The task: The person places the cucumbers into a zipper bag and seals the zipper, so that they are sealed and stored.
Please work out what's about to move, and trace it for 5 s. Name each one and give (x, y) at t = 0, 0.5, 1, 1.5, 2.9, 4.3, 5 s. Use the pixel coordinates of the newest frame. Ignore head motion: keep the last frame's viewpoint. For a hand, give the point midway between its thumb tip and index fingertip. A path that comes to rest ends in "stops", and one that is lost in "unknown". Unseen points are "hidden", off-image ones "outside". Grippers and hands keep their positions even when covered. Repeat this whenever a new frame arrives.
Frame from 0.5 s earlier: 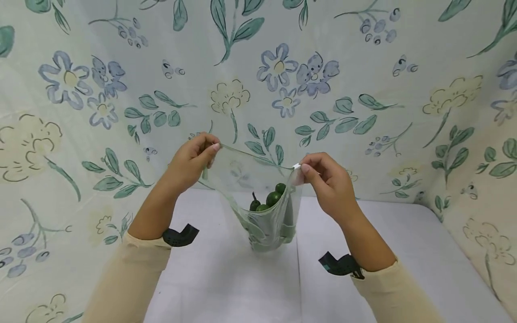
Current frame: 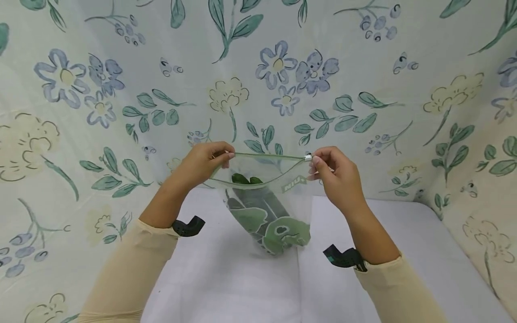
left hand: (238, 157) (241, 164) (252, 167) (276, 174) (287, 181) (282, 179) (269, 174)
right hand: (319, 159) (320, 160) (311, 167) (299, 172) (299, 178) (315, 175) (328, 169)

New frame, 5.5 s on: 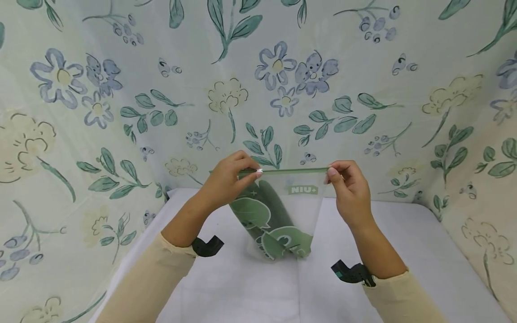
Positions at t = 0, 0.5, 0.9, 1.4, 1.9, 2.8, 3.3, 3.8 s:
clear green-printed zipper bag of cucumbers: (276, 210) (280, 210) (282, 209) (284, 209) (285, 209) (287, 173) (287, 186) (283, 214)
left hand: (265, 174) (248, 173) (241, 171) (234, 171) (234, 170) (247, 144) (247, 174) (251, 218)
right hand: (335, 169) (343, 168) (349, 168) (351, 169) (352, 169) (343, 138) (347, 171) (344, 215)

